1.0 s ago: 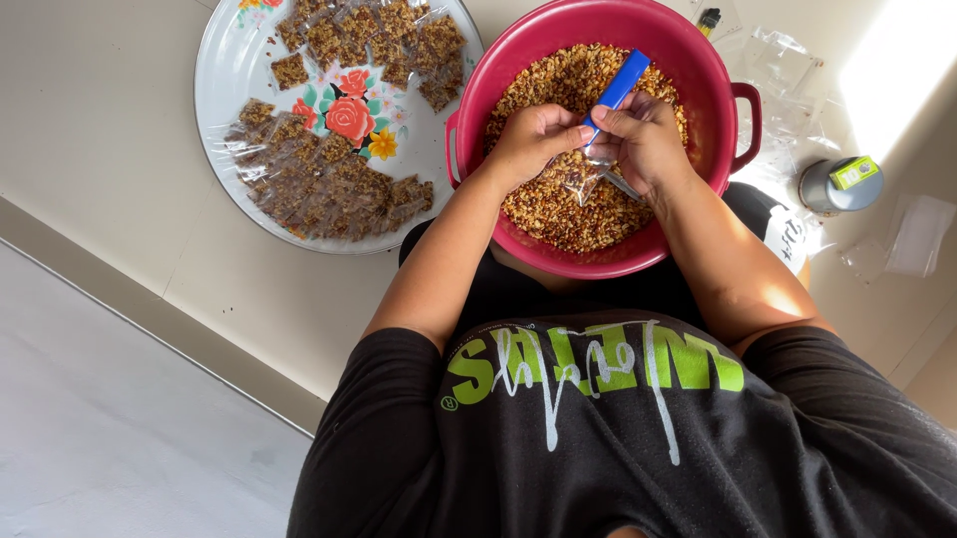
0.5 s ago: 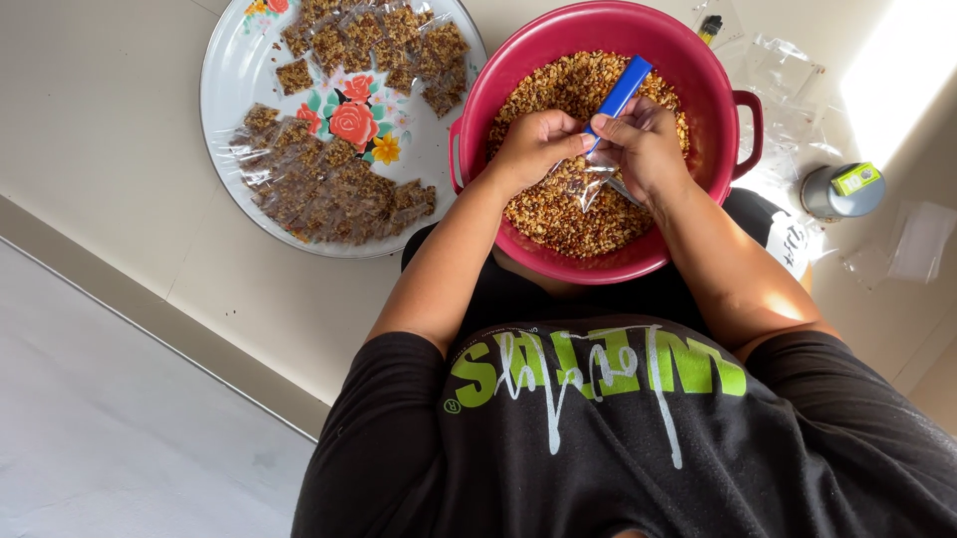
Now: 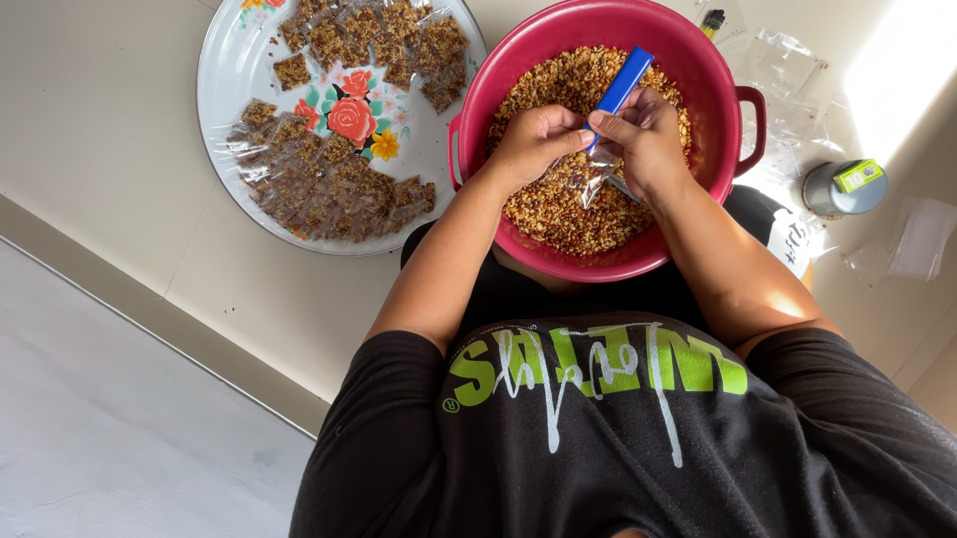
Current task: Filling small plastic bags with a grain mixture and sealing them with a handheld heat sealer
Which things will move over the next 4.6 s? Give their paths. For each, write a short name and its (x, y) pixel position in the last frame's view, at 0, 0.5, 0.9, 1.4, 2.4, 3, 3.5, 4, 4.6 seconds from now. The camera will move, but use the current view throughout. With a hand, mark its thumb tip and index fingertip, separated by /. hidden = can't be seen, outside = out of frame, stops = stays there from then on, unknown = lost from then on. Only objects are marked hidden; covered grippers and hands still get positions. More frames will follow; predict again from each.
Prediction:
blue handheld heat sealer: (619, 91) (629, 85) (667, 63) (628, 85) (623, 88) (623, 89) (624, 88) (626, 85) (642, 78)
small clear plastic bag of grain: (585, 169) (592, 152) (584, 141) (578, 146) (578, 151) (575, 157) (577, 157) (581, 150) (577, 134)
left hand: (590, 137)/(591, 132) (601, 156)/(596, 141) (589, 138)/(592, 138) (588, 139)/(585, 142) (599, 137)/(596, 139) (598, 140)/(593, 140) (598, 141)/(593, 141) (599, 139)/(593, 138) (601, 147)/(607, 139)
right hand: (591, 116)/(616, 111) (607, 103)/(630, 104) (660, 68)/(651, 77) (613, 98)/(622, 98) (606, 108)/(620, 106) (602, 111)/(620, 110) (600, 113)/(622, 108) (604, 109)/(626, 105) (630, 92)/(632, 85)

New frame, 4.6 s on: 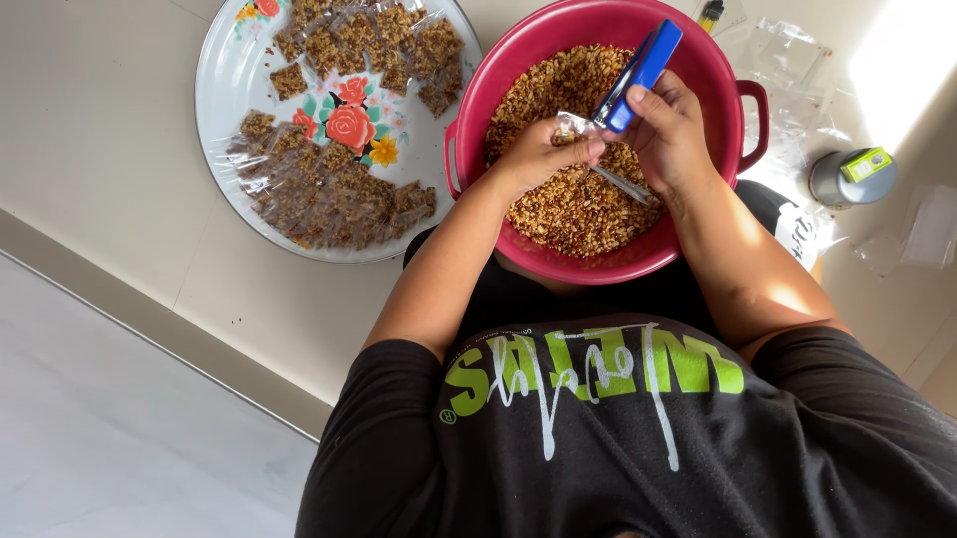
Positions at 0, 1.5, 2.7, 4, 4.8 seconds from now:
blue handheld heat sealer: (639, 76) (619, 88) (621, 90) (619, 88) (756, 52)
small clear plastic bag of grain: (574, 134) (568, 135) (570, 138) (570, 136) (562, 108)
left hand: (599, 147)/(606, 138) (596, 147)/(591, 140) (596, 147)/(593, 145) (595, 144)/(593, 143) (573, 131)/(573, 96)
right hand: (627, 91)/(629, 83) (602, 111)/(619, 100) (597, 119)/(620, 105) (596, 115)/(621, 104) (740, 62)/(765, 35)

